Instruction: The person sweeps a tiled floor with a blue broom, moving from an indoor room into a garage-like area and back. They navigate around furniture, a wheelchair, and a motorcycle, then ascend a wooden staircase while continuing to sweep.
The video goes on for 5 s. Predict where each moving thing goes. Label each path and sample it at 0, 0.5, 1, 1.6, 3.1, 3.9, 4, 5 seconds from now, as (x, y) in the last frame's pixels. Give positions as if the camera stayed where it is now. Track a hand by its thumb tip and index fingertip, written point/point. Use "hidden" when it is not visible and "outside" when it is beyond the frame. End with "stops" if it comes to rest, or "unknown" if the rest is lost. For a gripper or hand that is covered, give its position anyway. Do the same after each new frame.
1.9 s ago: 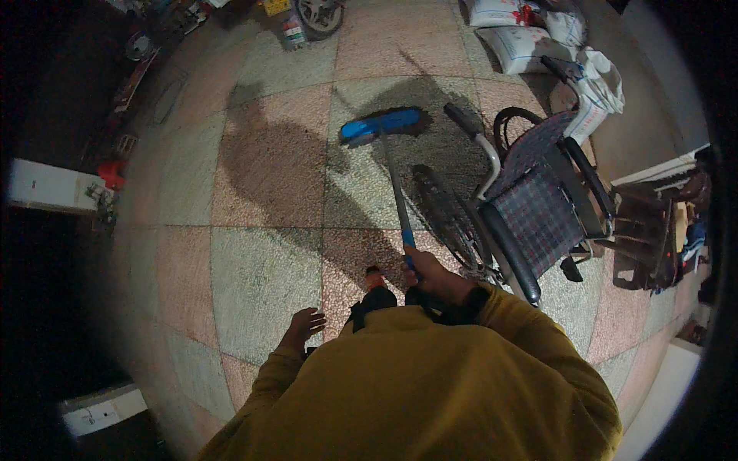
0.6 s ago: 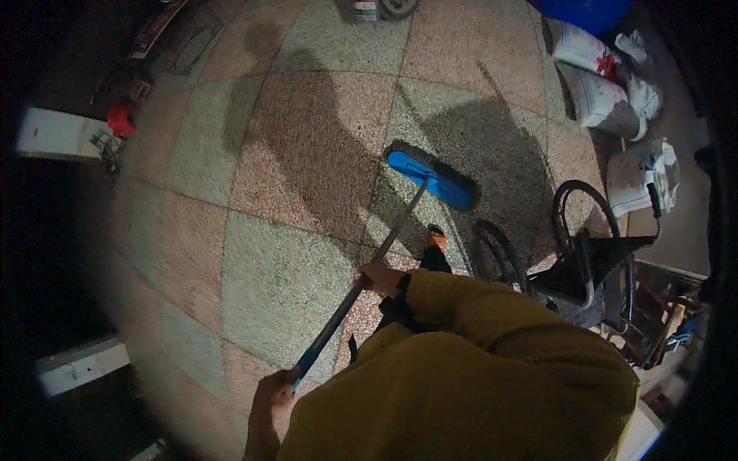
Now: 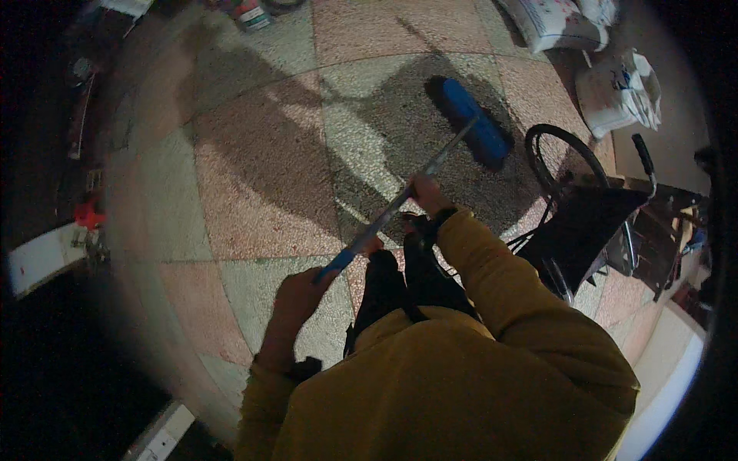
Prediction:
blue broom with long handle: (427, 168) (427, 201) (308, 184) (408, 89) (356, 35) outside outside outside
left hand: (335, 276)/(323, 283) (302, 264)/(294, 263) (180, 308)/(177, 308) (276, 193)/(269, 204) (250, 132)/(249, 150) outside outside outside
right hand: (407, 195)/(412, 191) (394, 225)/(403, 214) (273, 233)/(281, 225) (355, 132)/(358, 142) (304, 92)/(303, 101) outside outside outside

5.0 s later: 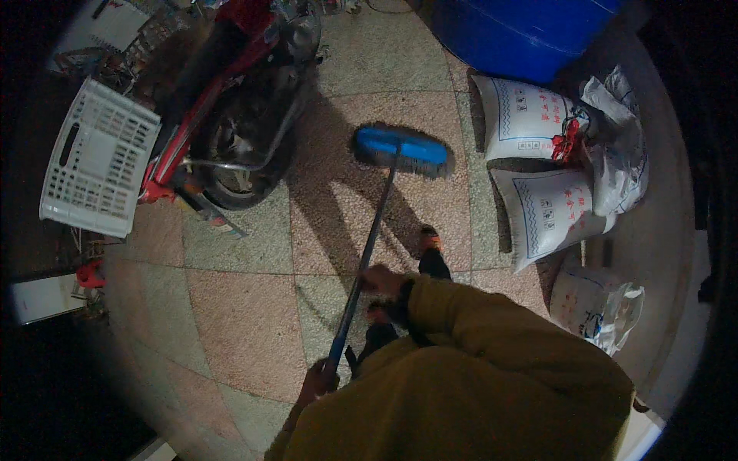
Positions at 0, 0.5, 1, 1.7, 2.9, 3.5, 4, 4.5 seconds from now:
blue broom with long handle: (378, 216) (412, 96) (382, 145) (382, 11) (405, 318) (303, 312) (210, 287) (261, 331)
left hand: (334, 361)/(333, 362) (389, 174)/(391, 188) (338, 281)/(345, 294) (389, 49)/(391, 58) (529, 430)/(529, 425) (425, 359)/(441, 352) (249, 295)/(263, 293) (351, 405)/(368, 401)
right hand: (361, 273)/(362, 279) (419, 164)/(413, 171) (366, 210)/(365, 219) (386, 42)/(383, 46) (454, 342)/(457, 339) (357, 316)/(363, 309) (239, 289)/(248, 285) (302, 348)/(315, 344)

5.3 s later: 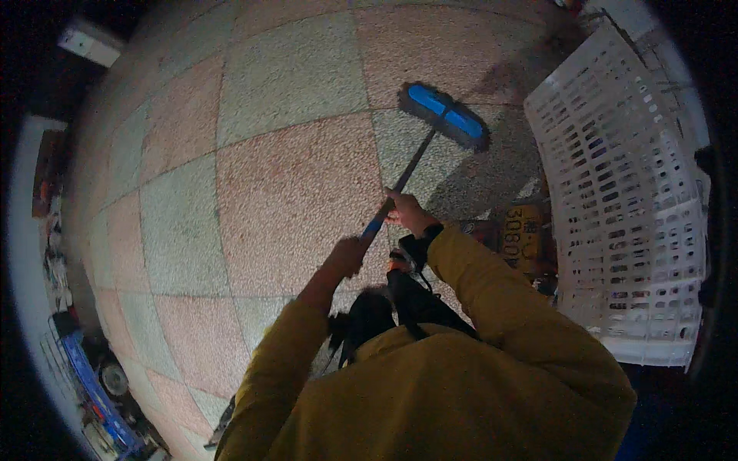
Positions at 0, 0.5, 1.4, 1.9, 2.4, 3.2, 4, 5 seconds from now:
blue broom with long handle: (412, 166) (416, 134) (461, 110) (531, 95) (477, 62) (580, 105) (595, 95) (642, 168)
left hand: (361, 262)/(364, 245) (339, 213)/(343, 212) (374, 105)/(367, 110) (477, 88)/(468, 91) (370, 14)/(359, 20) (545, 64)/(541, 66) (567, 25)/(556, 20) (634, 140)/(629, 141)
right hand: (389, 191)/(388, 203) (368, 182)/(361, 192) (434, 129)/(428, 132) (464, 122)/(456, 120) (417, 50)/(421, 49) (559, 101)/(553, 100) (575, 90)/(568, 85) (628, 158)/(624, 161)

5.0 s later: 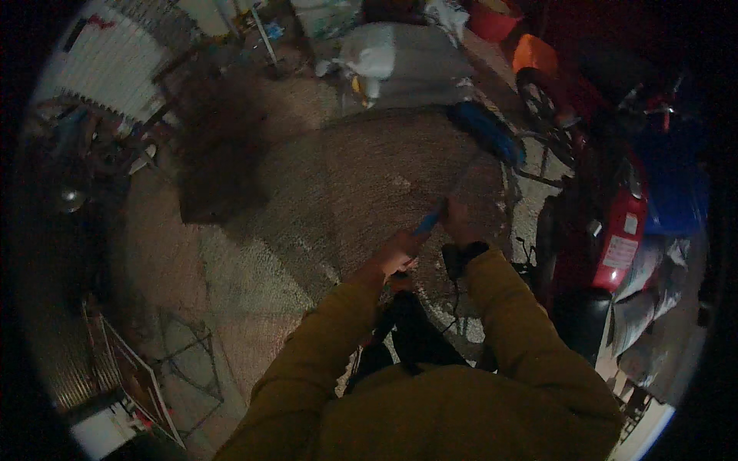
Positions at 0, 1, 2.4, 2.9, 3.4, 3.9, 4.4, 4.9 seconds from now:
blue broom with long handle: (460, 179) (276, 283) (230, 160) (246, 140) (253, 191) (260, 301) (251, 353) (183, 315)
left hand: (425, 247)/(421, 242) (293, 402)/(293, 398) (202, 262)/(206, 259) (240, 213)/(241, 210) (241, 288)/(252, 292) (255, 404)/(262, 399) outside/(313, 459) (215, 392)/(221, 393)
right hand: (434, 202)/(437, 205) (295, 338)/(291, 327) (234, 183)/(237, 187) (257, 162)/(259, 167) (270, 222)/(273, 222) (291, 316)/(287, 305) (283, 372)/(293, 373) (214, 344)/(220, 339)

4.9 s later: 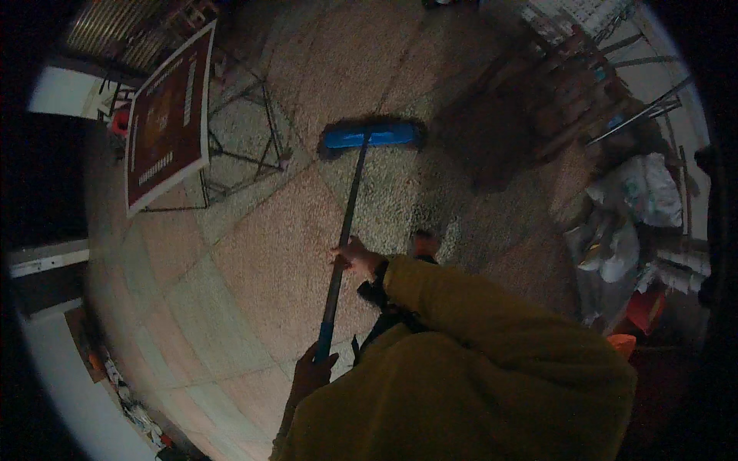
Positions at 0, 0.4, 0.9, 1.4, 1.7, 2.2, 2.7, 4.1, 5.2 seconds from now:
blue broom with long handle: (352, 202) (365, 131) (419, 51) (462, 9) (441, 2) (336, 14) outside (290, 11) outside
left hand: (336, 356)/(324, 344) (313, 268)/(300, 257) (367, 90)/(362, 88) (449, 16)/(443, 26) (404, 12)/(402, 21) (279, 68)/(280, 75) (272, 37)/(271, 45) (298, 38)/(304, 42) outside
right hand: (333, 252)/(337, 247) (334, 186)/(329, 189) (395, 93)/(396, 89) (455, 32)/(458, 31) (430, 30)/(431, 28) (308, 63)/(312, 62) (300, 27)/(299, 32) (304, 40)/(305, 46) outside/(281, 2)

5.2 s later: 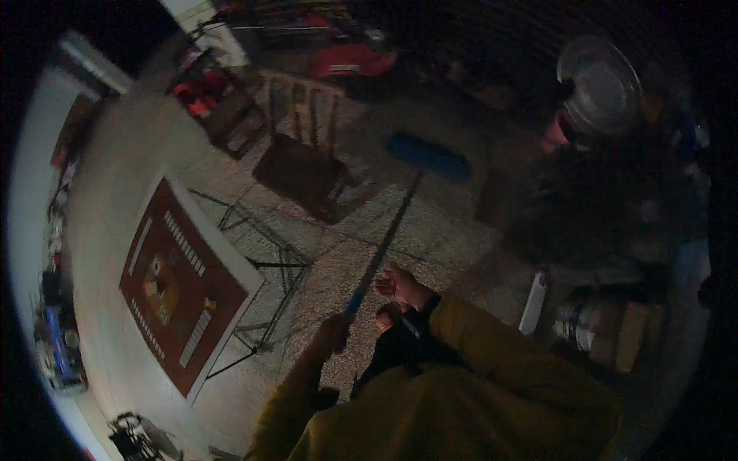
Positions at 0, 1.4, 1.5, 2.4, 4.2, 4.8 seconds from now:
blue broom with long handle: (397, 219) (388, 177) (382, 196) (339, 151) (301, 452) (254, 449)
left hand: (348, 324)/(348, 325) (368, 300)/(369, 310) (370, 334)/(368, 339) (380, 202)/(382, 210) outside outside
right hand: (393, 265)/(383, 273) (380, 234)/(380, 239) (375, 261)/(374, 268) (355, 182)/(353, 183) outside/(343, 454) (283, 452)/(289, 450)

